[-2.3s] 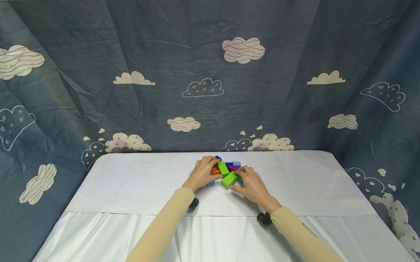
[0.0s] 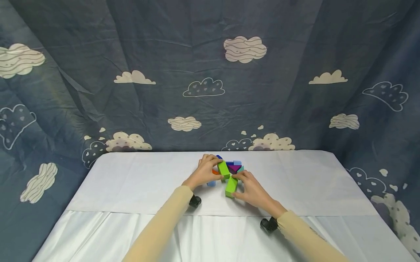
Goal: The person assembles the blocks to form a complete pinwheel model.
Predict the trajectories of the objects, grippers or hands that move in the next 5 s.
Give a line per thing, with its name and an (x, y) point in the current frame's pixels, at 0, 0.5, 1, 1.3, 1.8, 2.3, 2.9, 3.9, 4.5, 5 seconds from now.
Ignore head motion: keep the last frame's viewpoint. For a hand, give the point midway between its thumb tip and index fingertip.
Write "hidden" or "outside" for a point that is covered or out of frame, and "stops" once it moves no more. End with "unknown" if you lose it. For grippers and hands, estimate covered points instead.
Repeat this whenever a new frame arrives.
green rectangular block: (224, 170) (223, 176) (223, 186) (224, 191) (225, 193) (225, 192) (227, 194) stops
green rectangular block: (231, 187) (229, 197) (228, 209) (229, 214) (229, 215) stops
left hand: (230, 168) (229, 174) (228, 183) (229, 188) (230, 191) (225, 196) (227, 202) (231, 217) unknown
right hand: (237, 184) (235, 195) (234, 207) (234, 211) (234, 213) (237, 207) (237, 203) stops

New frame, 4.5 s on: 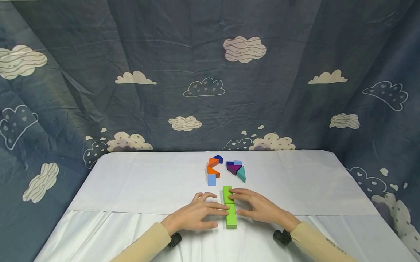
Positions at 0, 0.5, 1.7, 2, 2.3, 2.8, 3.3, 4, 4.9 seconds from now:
right hand: (237, 204) (238, 202) (249, 168) (246, 164) (243, 162) (242, 163) (241, 163) (245, 159) (244, 163)

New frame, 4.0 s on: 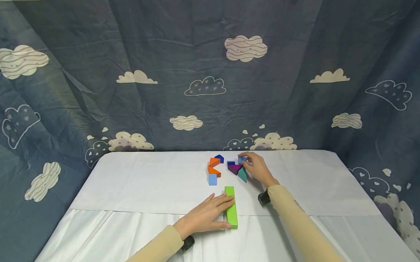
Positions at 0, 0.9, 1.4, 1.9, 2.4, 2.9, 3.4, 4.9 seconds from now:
light blue triangular block: (242, 159) (240, 163) (240, 165) (240, 169) (239, 171) (234, 175) (230, 181) (228, 186)
right hand: (246, 158) (245, 162) (245, 166) (242, 169) (241, 172) (238, 174) (236, 179) (235, 183)

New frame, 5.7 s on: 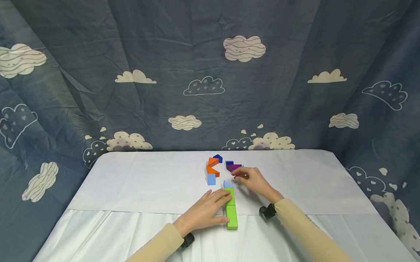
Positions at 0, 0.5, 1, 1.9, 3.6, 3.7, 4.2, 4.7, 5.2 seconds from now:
teal triangular block: (241, 171) (241, 171) (241, 172) (244, 174) (232, 183) stops
right hand: (239, 176) (247, 169) (247, 169) (251, 171) (237, 180) (238, 180) (238, 178) (241, 166) (241, 161)

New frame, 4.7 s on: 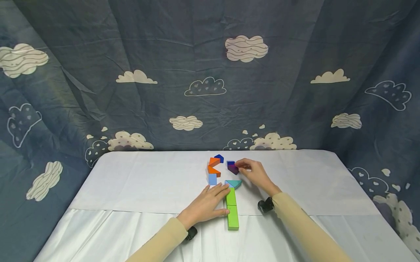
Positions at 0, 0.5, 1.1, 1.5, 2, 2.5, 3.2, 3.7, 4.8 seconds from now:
right hand: (243, 166) (242, 162) (237, 162) (234, 162) (239, 160) (244, 156) (242, 158) (243, 160) (238, 163)

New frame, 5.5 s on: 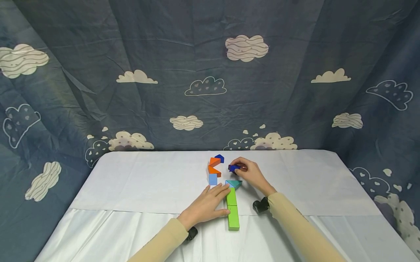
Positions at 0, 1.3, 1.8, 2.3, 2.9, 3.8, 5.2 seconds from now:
dark blue triangular block: (234, 168) (234, 168) (234, 169) (232, 172) (230, 176) stops
right hand: (239, 167) (238, 166) (239, 168) (237, 171) (236, 174) stops

